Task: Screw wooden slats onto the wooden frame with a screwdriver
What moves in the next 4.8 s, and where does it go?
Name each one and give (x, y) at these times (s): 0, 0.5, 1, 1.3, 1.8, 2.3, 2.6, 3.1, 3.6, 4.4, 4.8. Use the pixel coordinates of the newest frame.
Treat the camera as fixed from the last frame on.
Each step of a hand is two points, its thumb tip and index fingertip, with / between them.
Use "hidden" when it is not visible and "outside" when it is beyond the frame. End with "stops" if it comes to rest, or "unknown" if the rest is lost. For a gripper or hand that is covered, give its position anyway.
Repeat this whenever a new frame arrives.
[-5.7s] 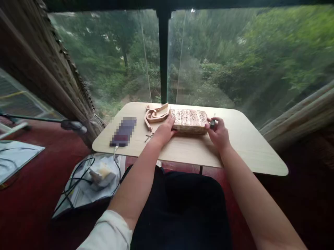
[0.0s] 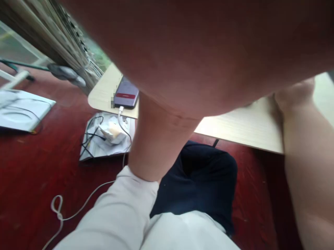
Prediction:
L-shaped wooden slat with holes: hidden hidden (194, 57) (194, 57) (194, 57) (194, 57) (199, 59) (202, 59) (200, 63) (219, 63) (217, 65)

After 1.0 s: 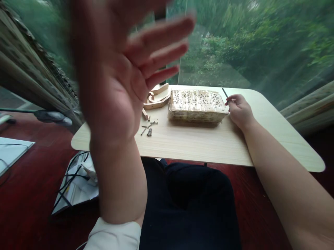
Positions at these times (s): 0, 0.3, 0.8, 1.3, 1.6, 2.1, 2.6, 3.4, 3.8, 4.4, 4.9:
L-shaped wooden slat with holes: (164, 97) (164, 97) (164, 97) (164, 97) (168, 96) (170, 97) (169, 99) (179, 101) stops
left hand: (154, 76)/(164, 76) (153, 121)/(150, 123) (164, 111)/(168, 111) (160, 109)/(165, 103) (161, 101)/(163, 99) (164, 104)/(163, 103) (159, 102)/(159, 102) (173, 103)/(178, 104) (171, 108)/(180, 105) (163, 106)/(175, 101) (152, 120)/(153, 121)
right hand: (229, 102)/(226, 100) (226, 103)/(223, 101) (218, 103)/(217, 100) (217, 104)/(217, 99) (217, 104)/(217, 99) (218, 104)/(217, 99) (219, 104)/(217, 100) (219, 103)/(218, 102) stops

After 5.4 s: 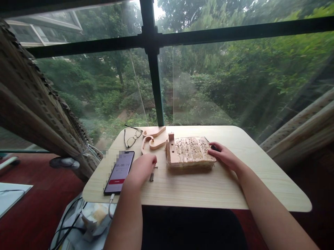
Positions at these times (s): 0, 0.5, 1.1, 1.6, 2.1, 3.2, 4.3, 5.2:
black-handled screwdriver: (213, 147) (213, 148) (219, 133) (172, 127) (178, 126) (173, 130) (173, 132) (177, 133)
small metal screw: (156, 163) (171, 144) stops
left hand: (153, 163)/(156, 165) (172, 144)/(172, 143) (170, 142)/(172, 140) (172, 144)/(171, 144) (172, 144)/(171, 143) (171, 144)/(170, 143) (172, 144)/(174, 143) (172, 144)/(174, 144)
right hand: (206, 149)/(207, 146) (206, 149)/(206, 146) (215, 140)/(211, 124) (165, 123)/(170, 130) (176, 129)/(174, 119) (173, 133)/(167, 121) (172, 126)/(167, 121) (176, 123)/(177, 125)

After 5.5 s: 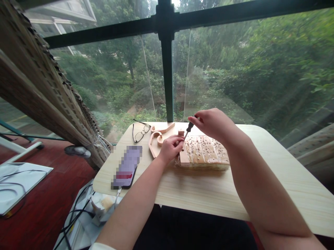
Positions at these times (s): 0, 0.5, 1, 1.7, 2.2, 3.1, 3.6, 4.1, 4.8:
right hand: (191, 117)/(195, 124) (196, 116)/(194, 120) (190, 120)/(189, 116) (191, 123)/(191, 128) (190, 120)/(188, 121) (190, 118)/(194, 122) (192, 121)/(190, 124) (191, 122)/(191, 126) (193, 125)/(196, 128)

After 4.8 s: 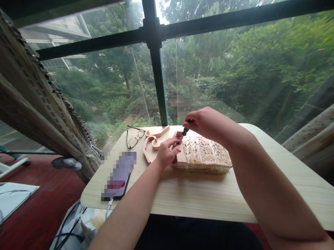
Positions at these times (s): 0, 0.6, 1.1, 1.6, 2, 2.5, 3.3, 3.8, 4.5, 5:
right hand: (185, 124)/(188, 126) (183, 123)/(184, 123) (179, 122)/(182, 125) (177, 122)/(182, 124) (180, 123)/(184, 127) (182, 124)/(184, 116) (188, 122)/(188, 126) (186, 118)/(184, 122) (183, 121)/(181, 123) (184, 120)/(179, 121)

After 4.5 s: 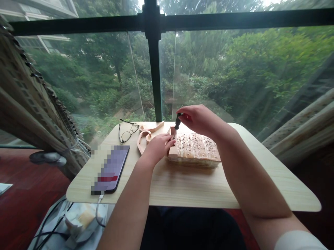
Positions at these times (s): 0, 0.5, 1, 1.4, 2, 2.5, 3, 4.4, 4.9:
right hand: (179, 117)/(177, 118) (181, 116)/(175, 117) (176, 115)/(175, 113) (175, 115)/(179, 118) (176, 117)/(182, 122) (182, 115)/(176, 114) (174, 116)/(170, 110) (178, 115)/(174, 118) (177, 114)/(174, 117)

